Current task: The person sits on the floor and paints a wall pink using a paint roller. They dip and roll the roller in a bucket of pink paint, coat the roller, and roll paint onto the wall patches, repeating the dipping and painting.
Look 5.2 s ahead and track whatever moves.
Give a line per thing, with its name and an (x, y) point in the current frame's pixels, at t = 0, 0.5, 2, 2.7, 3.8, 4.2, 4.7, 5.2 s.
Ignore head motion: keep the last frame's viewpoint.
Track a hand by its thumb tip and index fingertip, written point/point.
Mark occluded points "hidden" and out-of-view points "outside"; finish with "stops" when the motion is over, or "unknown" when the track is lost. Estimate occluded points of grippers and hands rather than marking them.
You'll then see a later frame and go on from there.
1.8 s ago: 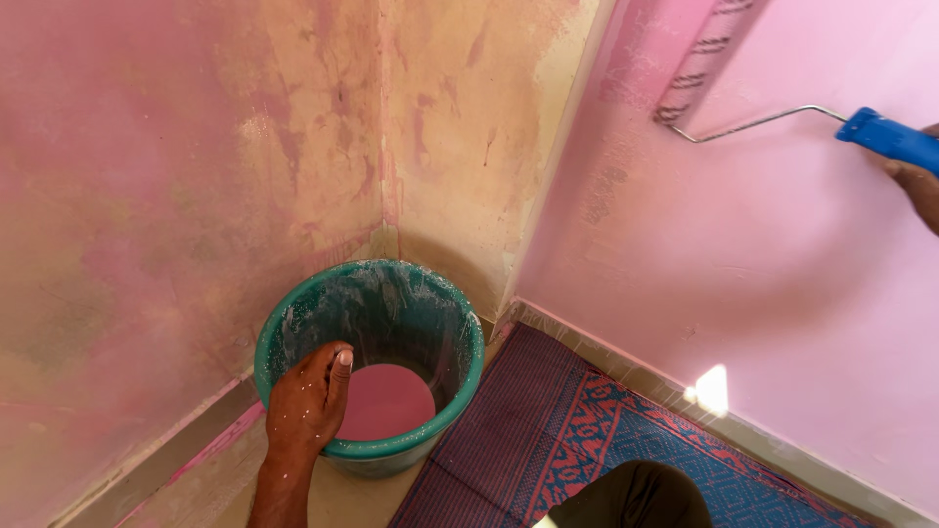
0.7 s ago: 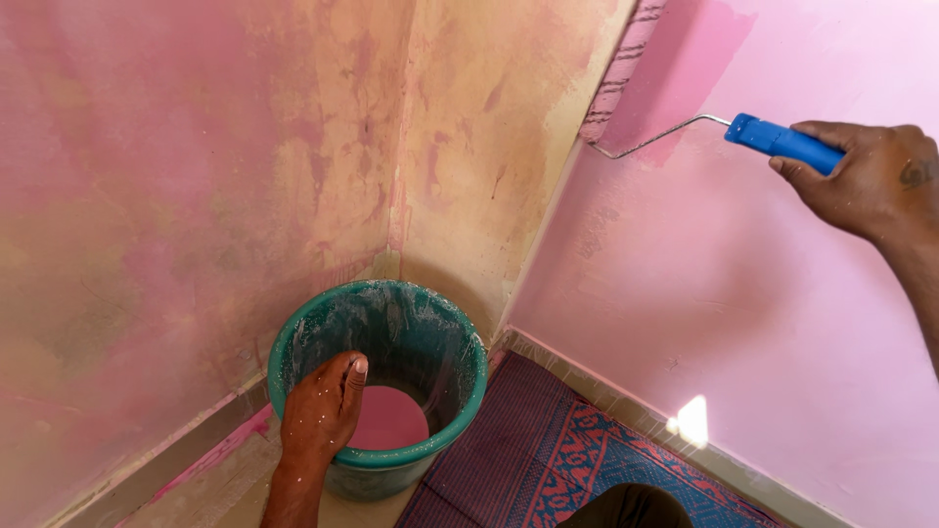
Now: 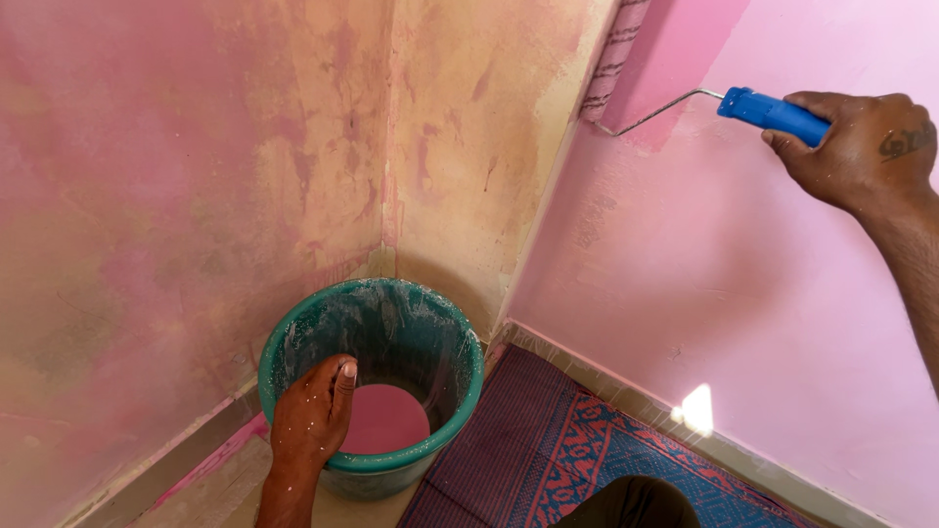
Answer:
paint roller with blue handle: (678, 100) (676, 105) (671, 98) (677, 77) (703, 49) (698, 38) (704, 48) (631, 15)
left hand: (350, 362)/(350, 362) (351, 365)/(350, 364) (349, 355)/(349, 354) (350, 351)/(349, 351) (391, 369)/(380, 366) (440, 388)/(416, 385) (443, 395)/(424, 408) (439, 395)/(414, 401)
right hand: (769, 138)/(790, 115) (763, 148)/(783, 117) (764, 136)/(781, 111) (773, 113)/(796, 86) (784, 84)/(804, 68) (761, 68)/(785, 82) (780, 78)/(808, 98) (668, 123)/(668, 122)

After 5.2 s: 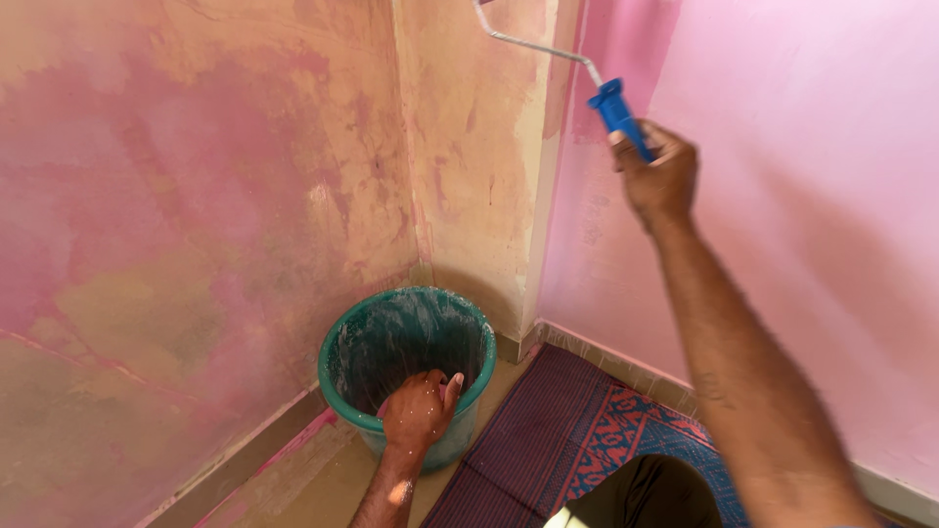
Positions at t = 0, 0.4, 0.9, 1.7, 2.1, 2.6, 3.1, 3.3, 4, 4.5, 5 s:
paint roller with blue handle: (565, 54) (524, 136) (537, 219) (539, 224) (531, 280) (532, 256) (516, 319) (525, 276) (539, 281) (531, 321) (521, 330)
right hand: (612, 132)/(616, 130) (559, 210)/(558, 201) (572, 281)/(567, 269) (566, 287)/(557, 274) (555, 325)/(543, 333) (551, 302)/(542, 323) (519, 361)/(524, 375) (530, 331)/(539, 346) (533, 340)/(537, 348) (519, 378)/(520, 389) (511, 387)/(513, 398)

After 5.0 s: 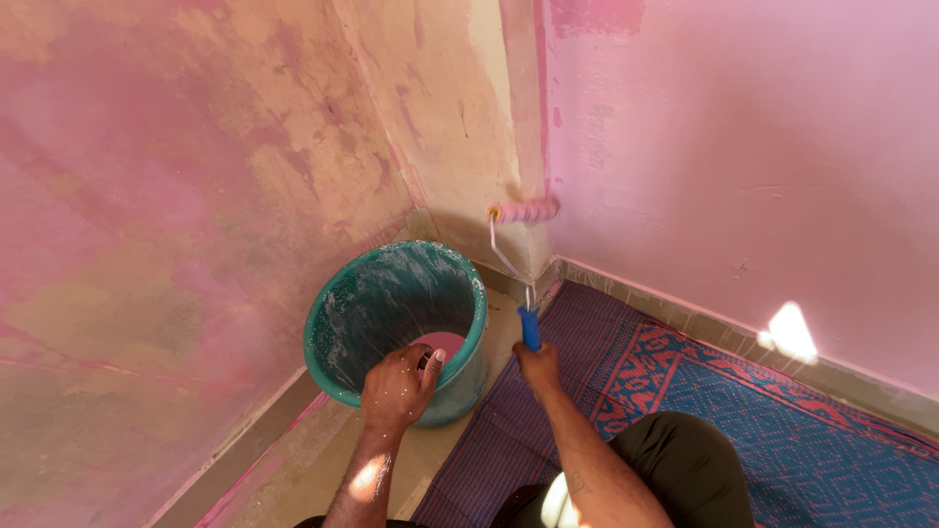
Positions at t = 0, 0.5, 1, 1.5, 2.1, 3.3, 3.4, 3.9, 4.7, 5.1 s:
paint roller with blue handle: (518, 274) (515, 272) (520, 275) (540, 208) (526, 55) outside outside (458, 31) (526, 281) (537, 304)
right hand: (510, 337)/(512, 348) (509, 336)/(512, 348) (517, 338)/(519, 355) (544, 287)/(549, 299) (537, 175)/(542, 177) outside outside (473, 126)/(492, 131) (529, 337)/(537, 345) (536, 360)/(548, 370)

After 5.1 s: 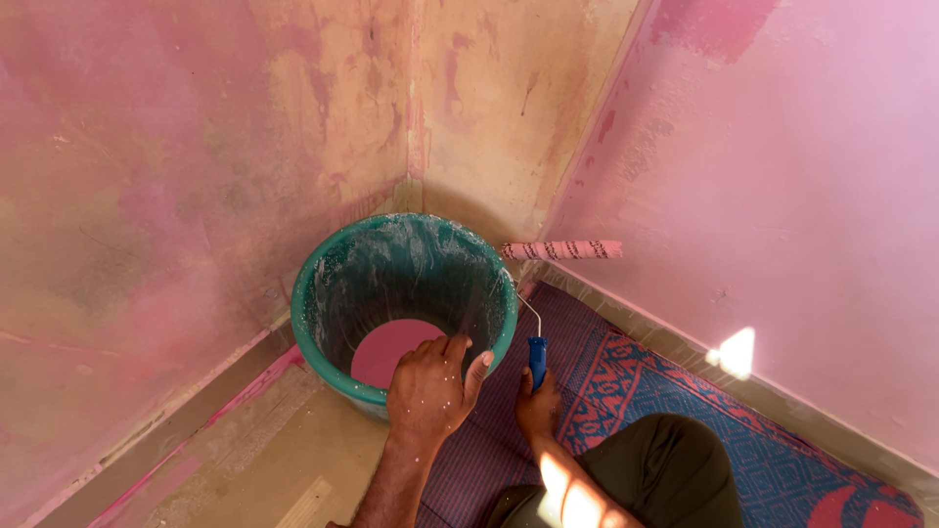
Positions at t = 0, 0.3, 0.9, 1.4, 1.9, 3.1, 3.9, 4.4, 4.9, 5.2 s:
paint roller with blue handle: (531, 307) (552, 310) (583, 282) (567, 288) (570, 284) (556, 313) (506, 264) (560, 287) (528, 263) (422, 294)
left hand: (489, 354)/(462, 345) (490, 354)/(463, 344) (488, 355)/(461, 344) (488, 355)/(461, 345) (488, 357)/(461, 345) (487, 359)/(460, 346) (489, 361)/(461, 349) (487, 362)/(460, 349) (475, 360)/(448, 349) (468, 359)/(427, 354)
right hand: (527, 363)/(532, 374) (552, 373)/(557, 381) (615, 338)/(622, 327) (592, 349)/(599, 331) (594, 342)/(603, 324) (589, 382)/(602, 354) (515, 291)/(512, 266) (606, 341)/(612, 307) (584, 344)/(587, 305) (501, 366)/(470, 324)

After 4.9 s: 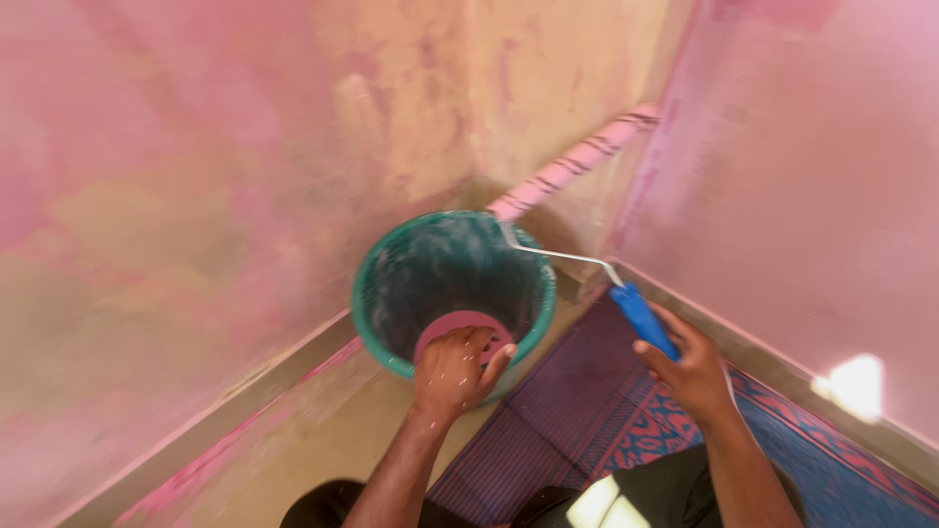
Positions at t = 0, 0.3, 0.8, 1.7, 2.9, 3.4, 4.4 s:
paint roller with blue handle: (581, 258) (467, 282) (473, 312) (499, 368) (485, 364) (492, 378) (488, 358)
green plastic bucket: (455, 302) (455, 302) (455, 302) (455, 302) (500, 344) (507, 344) (511, 339)
left hand: (510, 348)/(489, 336) (506, 347)/(470, 338) (502, 357)/(477, 328) (501, 393)/(489, 382) (396, 331)/(380, 313) (406, 333)/(387, 310) (406, 335)/(385, 308)
right hand: (636, 346)/(647, 305) (539, 358)/(513, 314) (524, 378)/(517, 366) (528, 382)/(523, 377) (530, 398)/(524, 390) (530, 404)/(525, 398) (549, 341)/(536, 334)

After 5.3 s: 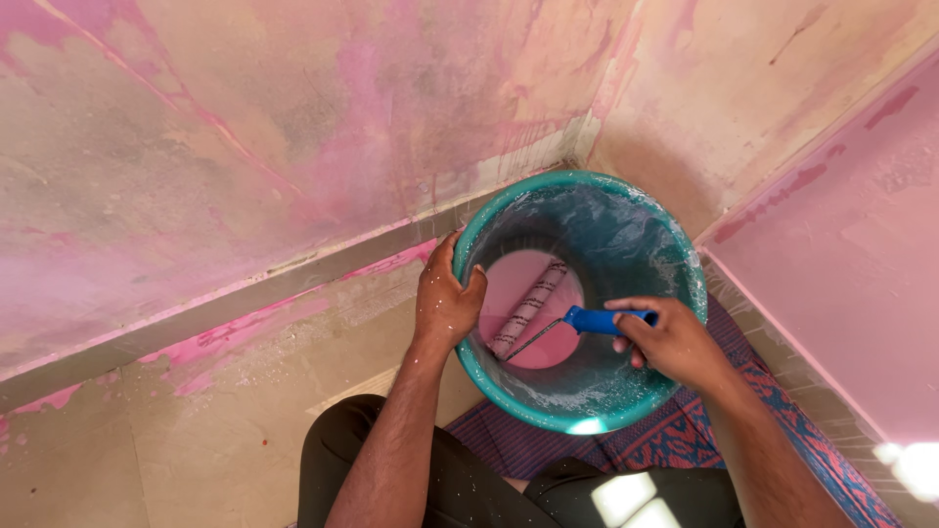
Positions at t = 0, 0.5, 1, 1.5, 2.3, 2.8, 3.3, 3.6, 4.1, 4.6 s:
paint roller with blue handle: (552, 324) (577, 341) (576, 313) (549, 296) (552, 289) (571, 294) (570, 314) (568, 324) (560, 329) (560, 330)
right hand: (620, 320)/(607, 309) (633, 379)/(629, 347) (622, 269)/(644, 251) (606, 228)/(614, 226) (624, 220)/(628, 221) (630, 222)/(649, 219) (606, 279)/(628, 268) (612, 320)/(637, 296) (604, 337)/(613, 329) (631, 331)/(595, 312)

